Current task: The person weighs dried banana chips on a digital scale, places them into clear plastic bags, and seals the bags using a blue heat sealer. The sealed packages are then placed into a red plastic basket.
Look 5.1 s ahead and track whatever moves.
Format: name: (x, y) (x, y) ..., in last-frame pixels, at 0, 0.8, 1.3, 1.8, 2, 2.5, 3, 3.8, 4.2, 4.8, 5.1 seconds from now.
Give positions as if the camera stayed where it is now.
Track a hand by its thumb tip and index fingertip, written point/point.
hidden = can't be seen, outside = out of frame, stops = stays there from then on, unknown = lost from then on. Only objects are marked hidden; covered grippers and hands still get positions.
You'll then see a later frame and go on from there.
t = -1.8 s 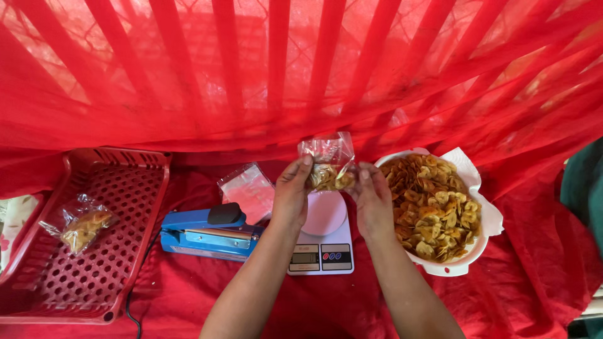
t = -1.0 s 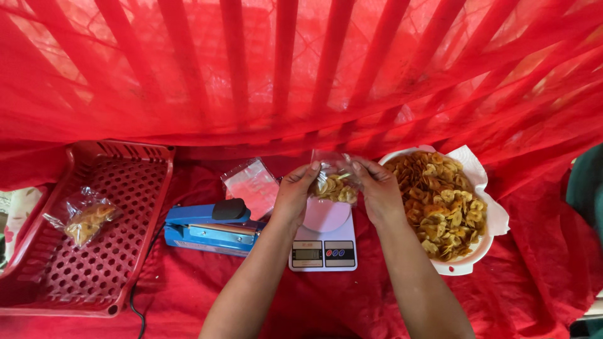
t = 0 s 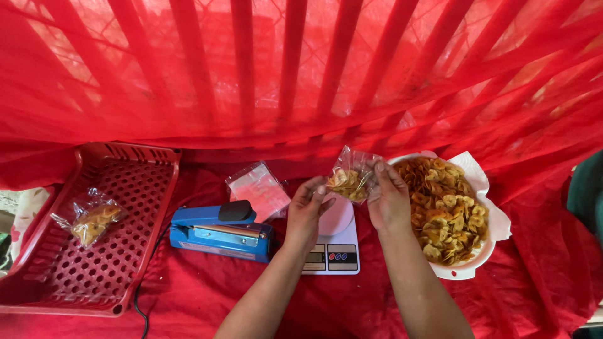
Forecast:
clear plastic bag of banana chips: (351, 177) (340, 183) (332, 193) (322, 196) (318, 192) (228, 232) stops
left hand: (320, 191)/(322, 184) (320, 169)/(326, 170) (320, 176)/(320, 171) (302, 182)/(304, 182) (288, 206)/(278, 191) (210, 252)/(204, 242) (216, 244)/(211, 231) (228, 243)/(206, 232) (230, 245)/(202, 233) (235, 245)/(205, 233) (238, 246)/(204, 233)
right hand: (381, 167)/(376, 161) (361, 174)/(351, 167) (349, 181)/(343, 172) (339, 185)/(329, 181) (327, 178)/(321, 173) (241, 230)/(227, 220) (245, 244)/(227, 244) (232, 241)/(208, 226) (234, 239)/(210, 225) (243, 245)/(218, 228) (254, 245)/(232, 226)

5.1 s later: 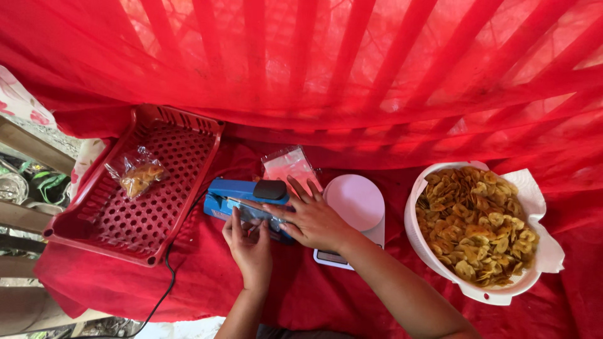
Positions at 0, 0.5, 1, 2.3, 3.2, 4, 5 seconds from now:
clear plastic bag of banana chips: (257, 211) (261, 211) (265, 190) (266, 189) (267, 188) (258, 208) (265, 189)
left hand: (265, 225)/(236, 207) (266, 224)/(235, 207) (265, 224)/(233, 206) (249, 221)/(248, 215) (259, 220)/(247, 212) (260, 215)/(248, 207) (262, 215)/(244, 210)
right hand: (282, 227)/(264, 205) (300, 197)/(289, 169) (287, 221)/(274, 204) (288, 222)/(279, 209) (289, 220)/(279, 207) (278, 209)/(265, 194) (286, 223)/(274, 206)

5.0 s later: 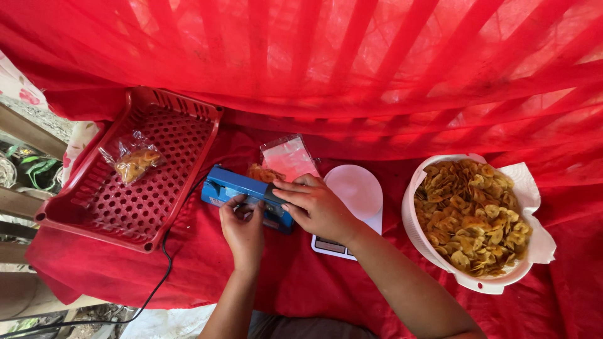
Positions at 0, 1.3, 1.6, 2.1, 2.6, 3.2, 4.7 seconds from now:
clear plastic bag of banana chips: (264, 176) (263, 176) (264, 177) (264, 177) (263, 176) (299, 194) (368, 190)
left hand: (260, 202)/(242, 197) (256, 203)/(261, 212) (258, 204)/(263, 211) (258, 203)/(262, 209) (260, 204)/(265, 209) (301, 196)/(307, 201) (353, 171)/(366, 174)
right hand: (286, 210)/(274, 193) (287, 212)/(277, 198) (288, 212)/(277, 198) (288, 212)/(277, 198) (287, 210)/(276, 196) (317, 205)/(313, 161) (384, 192)/(373, 184)

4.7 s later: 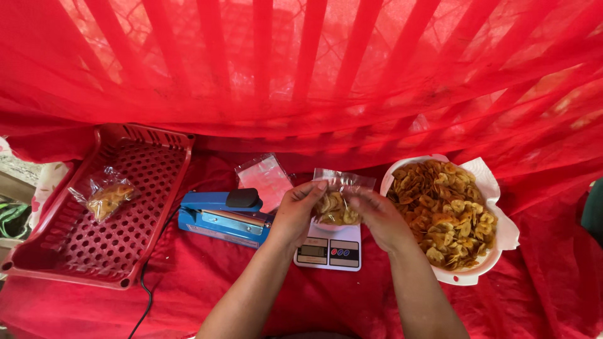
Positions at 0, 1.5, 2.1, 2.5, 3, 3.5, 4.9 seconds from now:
clear plastic bag of banana chips: (338, 200) (238, 231) (236, 221) (232, 219) (235, 222) (236, 200) (240, 198)
left hand: (321, 183)/(334, 184) (219, 233)/(223, 220) (235, 230)/(218, 219) (237, 229)/(214, 216) (237, 230)/(214, 218) (238, 230)/(214, 219) (221, 228)/(229, 233)
right hand: (354, 200)/(344, 193) (242, 238)/(226, 230) (250, 224)/(231, 206) (240, 217)/(227, 189) (257, 217)/(239, 202) (261, 224)/(245, 212) (263, 225)/(253, 217)

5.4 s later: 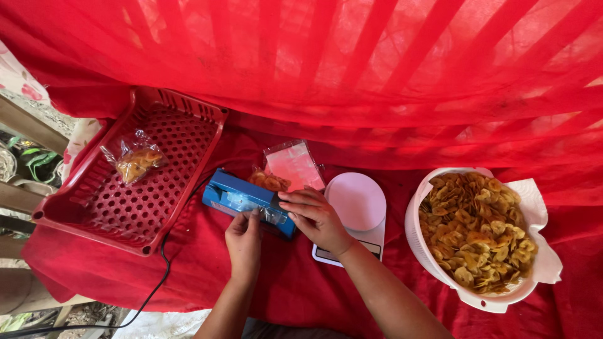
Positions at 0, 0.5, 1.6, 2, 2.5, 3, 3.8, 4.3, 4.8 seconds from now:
clear plastic bag of banana chips: (269, 184) (269, 183) (301, 201) (397, 203) (393, 207) (383, 208) (384, 207) (371, 199) (375, 202)
left hand: (255, 210)/(262, 214) (256, 210)/(262, 218) (293, 207)/(301, 211) (387, 186)/(389, 188) (391, 202)/(396, 195) (381, 201)/(387, 196) (379, 198)/(384, 193) (365, 179)/(373, 183) (357, 182)/(367, 186)
right hand: (290, 216)/(281, 207) (290, 217)/(282, 208) (308, 218)/(309, 173) (383, 211)/(378, 198) (394, 212)/(385, 197) (389, 210)/(379, 197) (390, 203)/(377, 196) (405, 195)/(393, 187) (401, 193)/(394, 188)

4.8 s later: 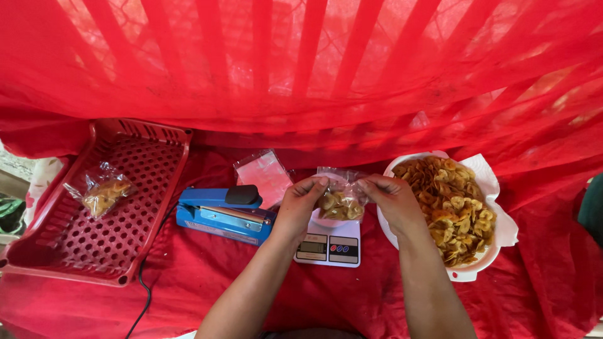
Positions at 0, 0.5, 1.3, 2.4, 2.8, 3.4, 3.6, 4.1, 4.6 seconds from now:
clear plastic bag of banana chips: (340, 198) (285, 210) (275, 209) (242, 218) (234, 196) stops
left hand: (321, 181)/(331, 183) (275, 209)/(271, 189) (260, 223)/(261, 207) (247, 229)/(220, 214) (245, 226)/(216, 214) (244, 227)/(209, 214) (245, 226)/(207, 214) stops
right hand: (362, 185)/(356, 182) (290, 222)/(289, 214) (289, 200)/(283, 186) (270, 176)/(260, 163) (259, 220)/(248, 200) (263, 223)/(250, 208) (260, 220)/(248, 204) (258, 222)/(244, 209) (261, 222)/(247, 210)

